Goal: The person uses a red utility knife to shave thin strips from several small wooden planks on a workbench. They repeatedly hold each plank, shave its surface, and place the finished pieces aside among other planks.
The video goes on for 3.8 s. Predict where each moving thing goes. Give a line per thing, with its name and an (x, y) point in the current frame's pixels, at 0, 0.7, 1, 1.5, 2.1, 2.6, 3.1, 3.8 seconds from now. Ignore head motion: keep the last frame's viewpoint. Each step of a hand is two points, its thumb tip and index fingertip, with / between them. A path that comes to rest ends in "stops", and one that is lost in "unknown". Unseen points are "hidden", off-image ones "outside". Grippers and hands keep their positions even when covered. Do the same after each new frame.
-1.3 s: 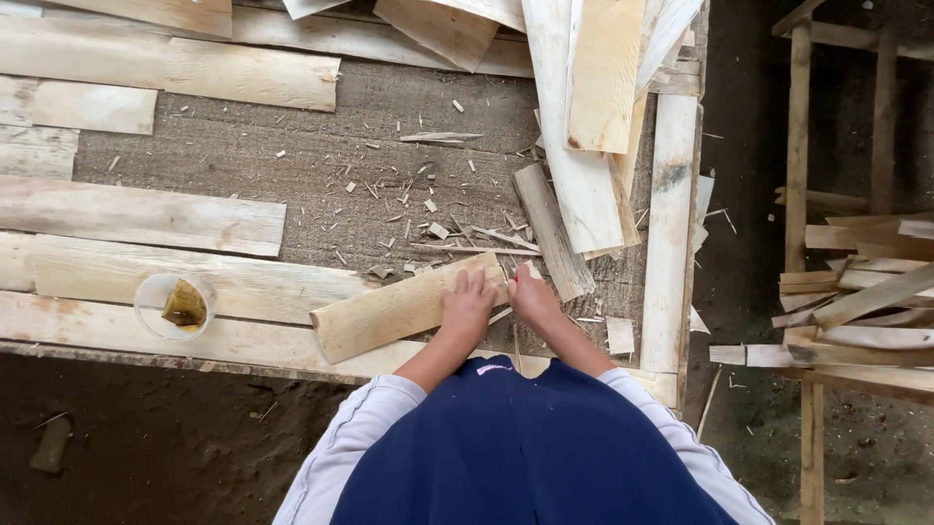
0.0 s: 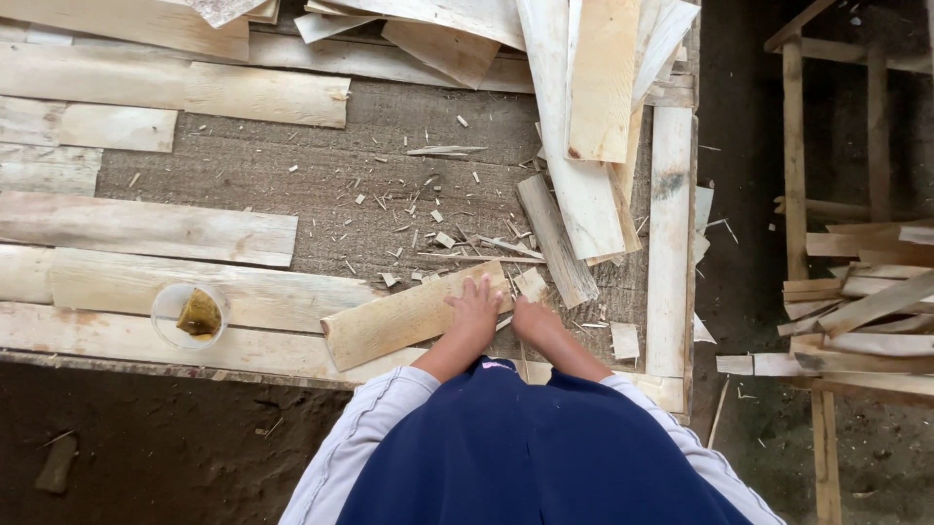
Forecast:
tan wooden plank: (416, 315) (412, 316) (415, 316) (414, 317) (431, 308) (435, 325) (441, 326) (439, 233)
red utility knife: (515, 296) (507, 290) (514, 292) (524, 299) (558, 315) (544, 300) (542, 300) (560, 299)
left hand: (492, 309)/(500, 298) (489, 314)/(501, 300) (491, 312)/(500, 300) (477, 298)/(474, 268) (484, 262)/(489, 254) (493, 253)/(493, 261) (497, 252)/(497, 269) (512, 255)/(508, 248)
right hand: (514, 316)/(521, 318) (506, 289)/(513, 291) (512, 313)/(521, 314) (526, 311)/(534, 315) (537, 275)/(523, 266) (538, 283)/(524, 264) (536, 286)/(522, 261) (541, 260)/(548, 261)

